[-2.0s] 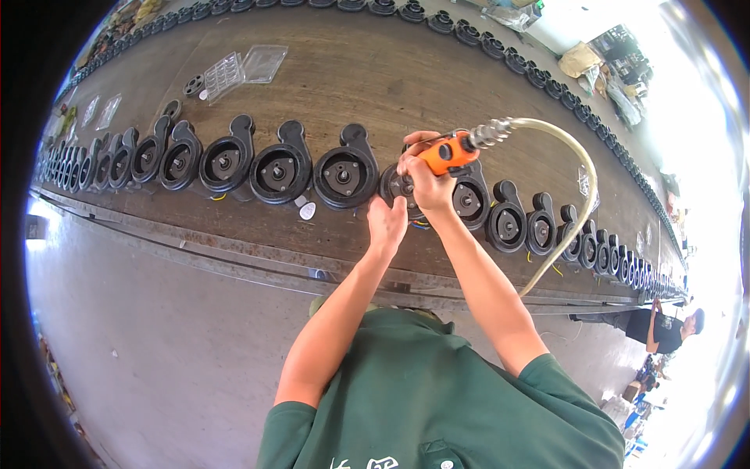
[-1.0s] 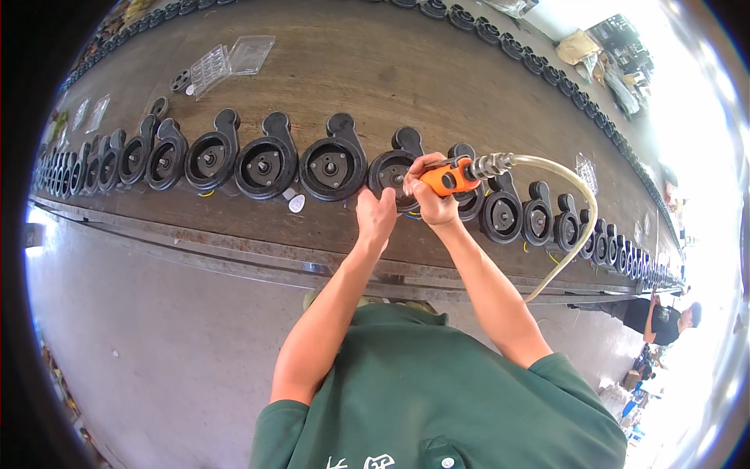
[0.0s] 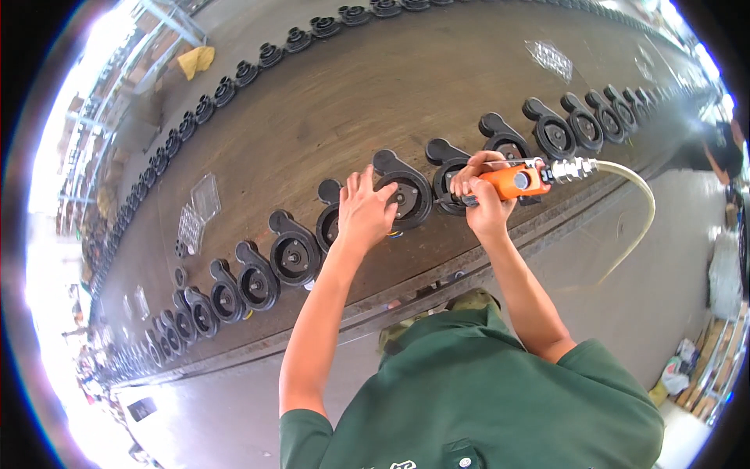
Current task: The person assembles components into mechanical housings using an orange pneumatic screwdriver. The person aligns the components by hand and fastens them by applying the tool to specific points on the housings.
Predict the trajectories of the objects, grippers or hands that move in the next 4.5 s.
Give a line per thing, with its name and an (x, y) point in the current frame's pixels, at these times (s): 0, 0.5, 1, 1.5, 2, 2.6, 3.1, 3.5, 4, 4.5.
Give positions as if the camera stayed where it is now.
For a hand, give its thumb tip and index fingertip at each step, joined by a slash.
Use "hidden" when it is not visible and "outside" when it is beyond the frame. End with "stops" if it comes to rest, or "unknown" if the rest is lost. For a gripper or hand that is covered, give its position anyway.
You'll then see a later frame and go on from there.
orange pneumatic screwdriver: (511, 182) (500, 174) (457, 160) (448, 139) (445, 136) (441, 137) (423, 140) (434, 140) (450, 157) (442, 174)
left hand: (395, 207)/(393, 185) (395, 218)/(392, 184) (401, 216)/(395, 187) (402, 215)/(390, 199) stops
right hand: (472, 178)/(475, 160) (464, 175)/(463, 158) (421, 169)/(421, 153) (412, 151)/(413, 136) (412, 148)/(411, 134) (407, 149)/(408, 136) (392, 155)/(394, 145) (400, 157)/(400, 141) (418, 172)/(415, 159) (409, 189)/(410, 175)

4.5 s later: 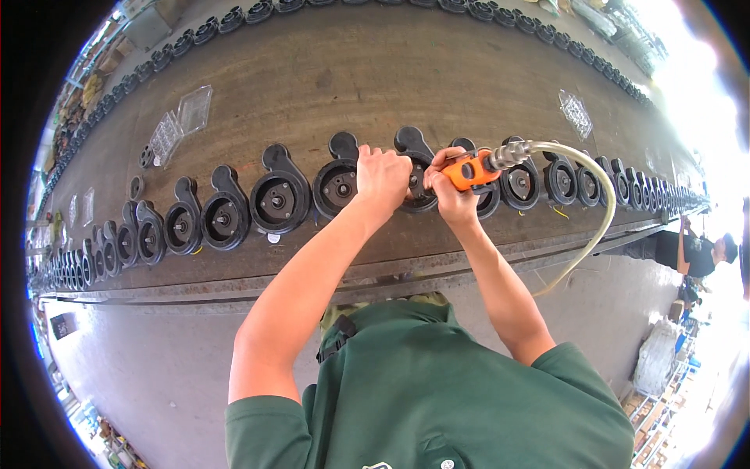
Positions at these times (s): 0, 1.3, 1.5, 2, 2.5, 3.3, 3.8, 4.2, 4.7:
orange pneumatic screwdriver: (469, 171) (450, 138) (447, 138) (428, 143) (430, 141) (478, 168) (477, 171) (462, 170) (468, 160)
left hand: (404, 192)/(397, 176) (408, 193)/(401, 197) (408, 194)/(402, 197) (411, 184)/(401, 194) (411, 178)/(401, 191) (406, 189)/(402, 194) (406, 190)/(400, 195) (406, 189)/(399, 191) (410, 186)/(415, 186)
right hand: (430, 172)/(437, 160) (416, 145)/(413, 131) (409, 146)/(411, 132) (392, 154)/(395, 142) (393, 153)/(395, 143) (442, 170)/(444, 155) (439, 173)/(441, 159) (426, 178)/(430, 166) (431, 166)/(435, 153)

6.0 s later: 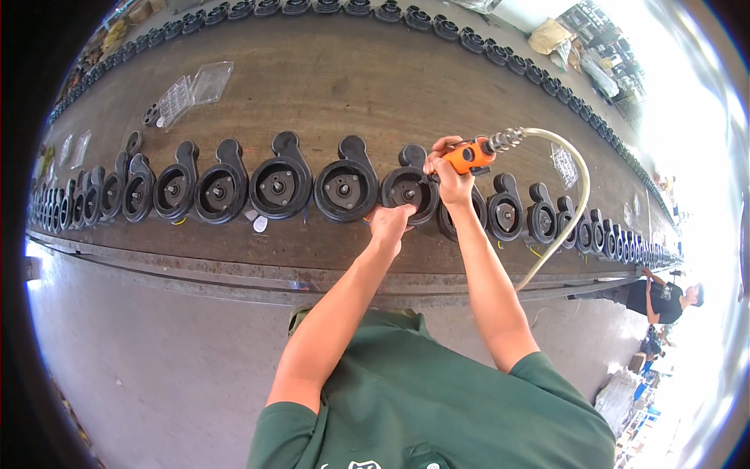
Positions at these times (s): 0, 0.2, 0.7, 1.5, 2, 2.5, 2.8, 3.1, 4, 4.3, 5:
orange pneumatic screwdriver: (469, 156) (457, 150) (495, 186) (543, 224) (539, 232) (523, 211) (520, 208) (522, 201) (519, 184) (510, 183) (524, 207)
left hand: (410, 204)/(411, 206) (413, 205)/(414, 207) (414, 211)/(407, 209) (432, 214)/(450, 203) (441, 215)/(455, 198) (448, 227)/(451, 198) (447, 228)/(446, 203) (447, 227)/(443, 207) stops
right hand: (437, 157)/(440, 146) (427, 155)/(435, 144) (466, 175)/(474, 162) (522, 214)/(528, 204) (517, 219)/(523, 210) (500, 201)/(505, 192) (495, 200)/(500, 190) (497, 194)/(501, 183) (492, 179)/(498, 170) (483, 181)/(489, 171) (496, 205)/(498, 194)

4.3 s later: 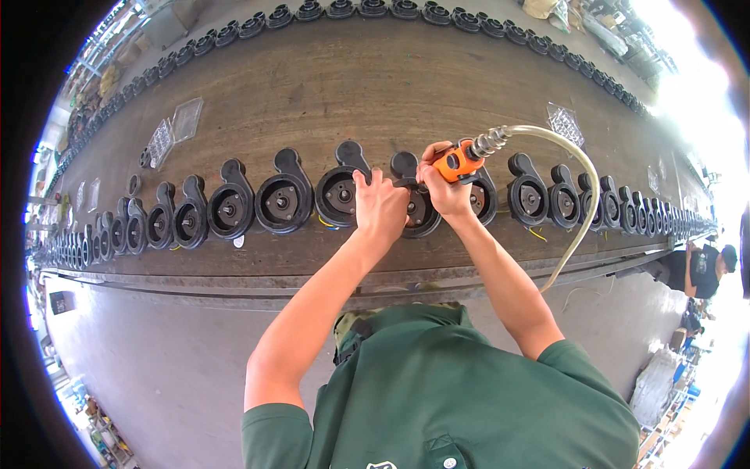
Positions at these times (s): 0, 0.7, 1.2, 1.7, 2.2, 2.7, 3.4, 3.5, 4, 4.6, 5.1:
orange pneumatic screwdriver: (457, 162) (478, 188) (473, 191) (460, 195) (477, 177) (466, 155) (450, 159) (442, 162) (433, 160) (421, 171) (518, 187)
left hand: (404, 219)/(398, 202) (402, 216)/(398, 199) (405, 217)/(397, 200) (403, 215)/(401, 198) (413, 225)/(392, 223) (420, 215)/(405, 201) (422, 213)/(402, 197) (421, 213)/(400, 198) (421, 212)/(404, 197) (422, 212)/(397, 196) (440, 243)/(436, 240)
right hand: (422, 166)/(427, 153) (441, 191)/(442, 177) (437, 194)/(439, 181) (423, 202)/(426, 190) (437, 179)/(437, 160) (431, 162)/(433, 149) (414, 166)/(414, 153) (408, 170)/(407, 155) (398, 174)/(400, 159) (388, 185)/(392, 176) (474, 179)/(479, 158)

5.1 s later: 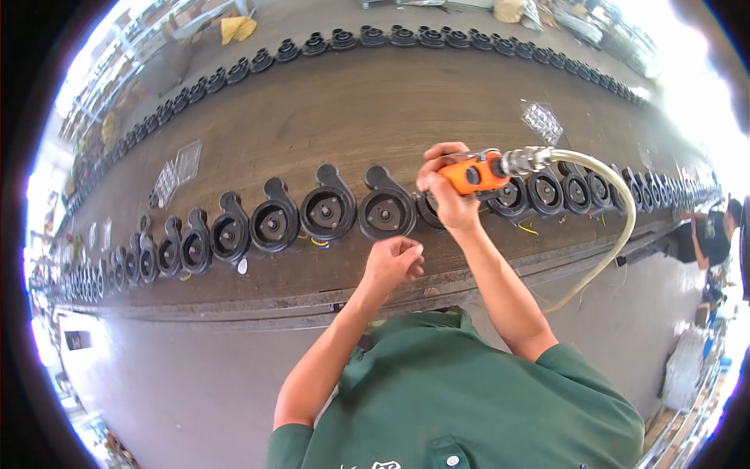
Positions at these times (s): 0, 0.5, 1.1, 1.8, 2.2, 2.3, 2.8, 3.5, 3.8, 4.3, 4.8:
orange pneumatic screwdriver: (472, 175) (535, 208) (523, 189) (496, 163) (493, 160) (488, 158) (469, 154) (491, 169) (499, 179) (493, 182) (481, 186)
left hand: (419, 245)/(416, 244) (432, 217)/(432, 190) (431, 217)/(433, 191) (432, 217)/(427, 202) (432, 216)/(427, 201) (432, 216)/(427, 202) (433, 214)/(426, 201) (431, 212)/(427, 200) stops
right hand: (429, 175)/(430, 156) (505, 197)/(509, 184) (494, 182)/(496, 170) (466, 160)/(470, 150) (464, 158)/(468, 150) (460, 159)/(464, 151) (446, 158)/(447, 154) (460, 174)/(464, 161) (468, 183)/(470, 171) (461, 186)/(467, 176) (453, 190)/(456, 178)

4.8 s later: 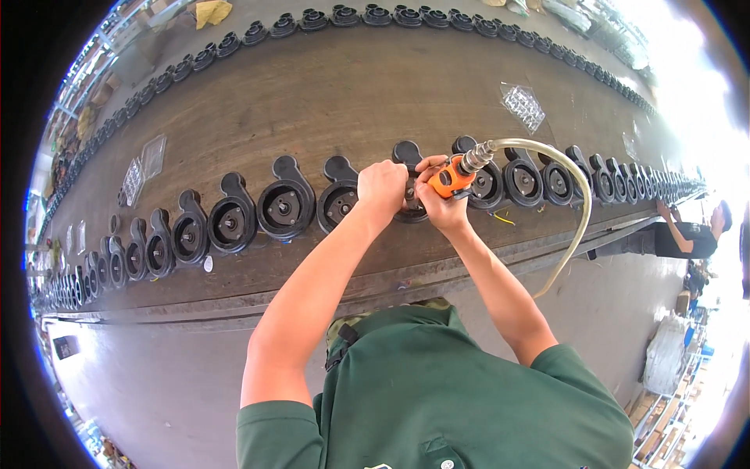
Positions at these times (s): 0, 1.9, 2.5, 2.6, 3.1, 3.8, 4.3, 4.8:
orange pneumatic screwdriver: (451, 177) (421, 153) (468, 144) (471, 144) (454, 147) (467, 143) (477, 176) (463, 187)
left hand: (398, 200)/(395, 186) (407, 200)/(415, 216) (408, 204)/(415, 218) (409, 204)/(416, 217) (407, 205)/(414, 219) (408, 202)/(414, 216) (407, 203)/(415, 209) (407, 202)/(418, 212)
right hand: (419, 182)/(423, 168) (387, 167)/(392, 157) (433, 149)/(435, 140) (435, 148)/(438, 140) (422, 152)/(426, 144) (433, 146)/(442, 131) (443, 177)/(445, 162) (427, 188)/(431, 175)

